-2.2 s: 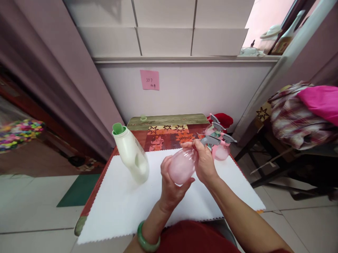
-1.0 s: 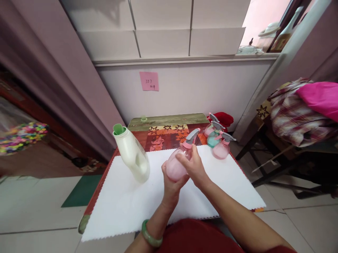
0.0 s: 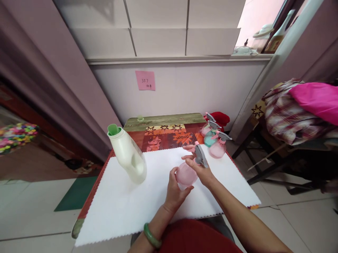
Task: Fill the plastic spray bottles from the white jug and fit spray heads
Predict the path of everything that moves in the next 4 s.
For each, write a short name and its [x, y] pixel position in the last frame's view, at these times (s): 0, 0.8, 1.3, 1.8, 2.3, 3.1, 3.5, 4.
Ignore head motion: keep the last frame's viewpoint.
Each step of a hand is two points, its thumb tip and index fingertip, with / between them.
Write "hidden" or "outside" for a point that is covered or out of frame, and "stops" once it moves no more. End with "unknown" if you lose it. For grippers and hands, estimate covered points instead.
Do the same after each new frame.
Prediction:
pink plastic spray bottle: [186, 173] [190, 173] [190, 172] [192, 170] [207, 159] stops
grey and pink spray head: [200, 155] [196, 156] [197, 156] [199, 157] [214, 144] [211, 144] stops
left hand: [192, 186]/[177, 168] [182, 186]/[171, 170] [181, 185]/[172, 171] [181, 185]/[172, 171] [181, 184]/[173, 171] [133, 173]/[120, 166] [116, 160]/[103, 151] [130, 164]/[128, 145]
right hand: [185, 159]/[187, 149] [185, 160]/[185, 155] [186, 160]/[187, 153] [189, 160]/[189, 150] [204, 148]/[206, 147] unknown

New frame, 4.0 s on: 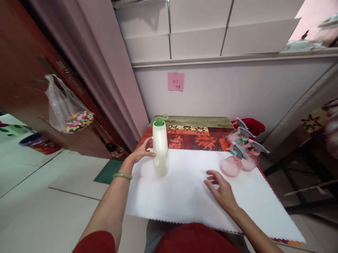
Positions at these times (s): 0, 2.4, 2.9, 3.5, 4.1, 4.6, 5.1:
pink plastic spray bottle: [231, 166] [231, 166] [231, 166] [231, 166] [231, 164] [219, 169] [196, 177]
grey and pink spray head: [239, 151] [239, 151] [239, 151] [239, 151] [237, 152] [224, 136] [172, 139]
white jug with green spout: [161, 148] [188, 147] [190, 144] stops
left hand: [156, 155]/[155, 138] [186, 164]/[178, 149] [160, 163]/[151, 156] [155, 159]/[147, 154] [160, 160]/[158, 159] [185, 156]/[185, 151] [190, 146]/[195, 148]
right hand: [205, 181]/[207, 174] [200, 149]/[199, 147] [206, 181]/[209, 167] [205, 186]/[204, 175] [221, 165]/[238, 161] [220, 182]/[218, 157] [221, 162]/[184, 164]

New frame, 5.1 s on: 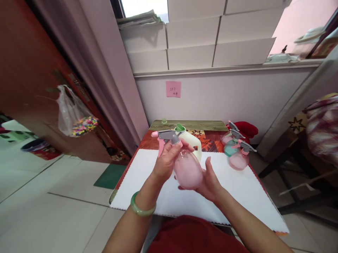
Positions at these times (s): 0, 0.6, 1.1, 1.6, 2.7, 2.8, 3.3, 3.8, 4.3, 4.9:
pink plastic spray bottle: [187, 169] [183, 164] [185, 175] [184, 181] [190, 174] [190, 174] [200, 178] [211, 141] [200, 131] [196, 129]
grey and pink spray head: [167, 138] [163, 140] [165, 152] [164, 156] [163, 150] [162, 150] [134, 152] [152, 166] stops
left hand: [181, 142]/[187, 144] [175, 141]/[178, 145] [174, 153]/[176, 154] [169, 158]/[177, 154] [168, 150]/[175, 150] [167, 149]/[173, 148] [134, 151]/[141, 149] [156, 165]/[158, 163] stops
right hand: [209, 157]/[180, 161] [193, 159]/[178, 165] [198, 165]/[178, 178] [185, 192]/[193, 173] [185, 187]/[202, 171] [185, 187]/[201, 171] [200, 189]/[208, 174] [214, 148]/[219, 135] [204, 131]/[204, 123] [200, 128]/[202, 120]

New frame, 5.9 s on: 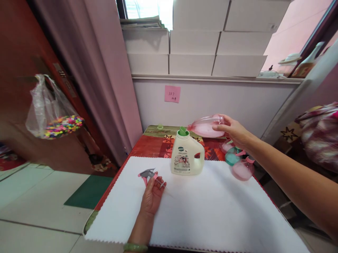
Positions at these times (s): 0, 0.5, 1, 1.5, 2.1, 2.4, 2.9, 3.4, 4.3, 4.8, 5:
pink plastic spray bottle: [208, 126] [210, 124] [208, 122] [207, 121] [205, 120] [204, 119] [202, 117] [198, 116] [189, 115] stops
right hand: [211, 127]/[211, 118] [213, 124]/[214, 114] [211, 123]/[212, 112] [210, 122]/[211, 110] [207, 121]/[210, 110] [206, 121]/[209, 111] [202, 119]/[204, 107] [197, 117]/[197, 102] [186, 117]/[185, 103] [185, 117]/[185, 100] [185, 116]/[186, 100]

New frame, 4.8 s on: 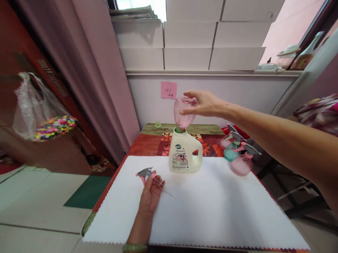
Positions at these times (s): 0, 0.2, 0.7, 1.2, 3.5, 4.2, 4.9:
pink plastic spray bottle: [185, 112] [185, 112] [190, 111] [194, 107] [196, 112] [212, 160] [202, 184]
grey and pink spray head: [145, 174] [145, 174] [145, 174] [145, 174] hidden [161, 178] [144, 166]
left hand: [152, 176]/[154, 172] [152, 176]/[154, 172] [152, 176]/[154, 172] [152, 176]/[154, 172] [147, 212]/[150, 201] [162, 182]/[160, 188] [146, 166]/[146, 165]
right hand: [180, 114]/[181, 96] [180, 113]/[181, 96] [186, 113]/[188, 93] [190, 106]/[193, 88] [193, 114]/[197, 97] [224, 158]/[214, 160] [211, 192]/[210, 173]

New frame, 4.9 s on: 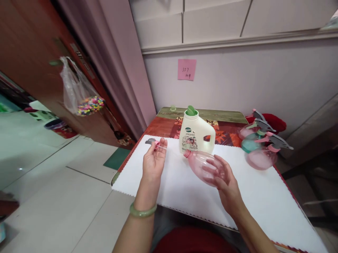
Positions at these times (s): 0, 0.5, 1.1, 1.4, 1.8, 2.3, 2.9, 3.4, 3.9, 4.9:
pink plastic spray bottle: [205, 167] [212, 176] [205, 176] [205, 177] [197, 180] [196, 175] [196, 176] [197, 183] [191, 177] [190, 180]
grey and pink spray head: [153, 143] [161, 145] [174, 148] [174, 148] [173, 148] [165, 148] [170, 150] [173, 150] [166, 150] [169, 152]
right hand: [213, 175]/[216, 158] [212, 188]/[223, 165] [198, 190]/[221, 171] [197, 185]/[216, 176] [212, 167]/[186, 184] [191, 191]/[213, 166] [196, 186]/[206, 172] [209, 171]/[187, 189] [186, 197]/[202, 168] [204, 171]/[182, 186]

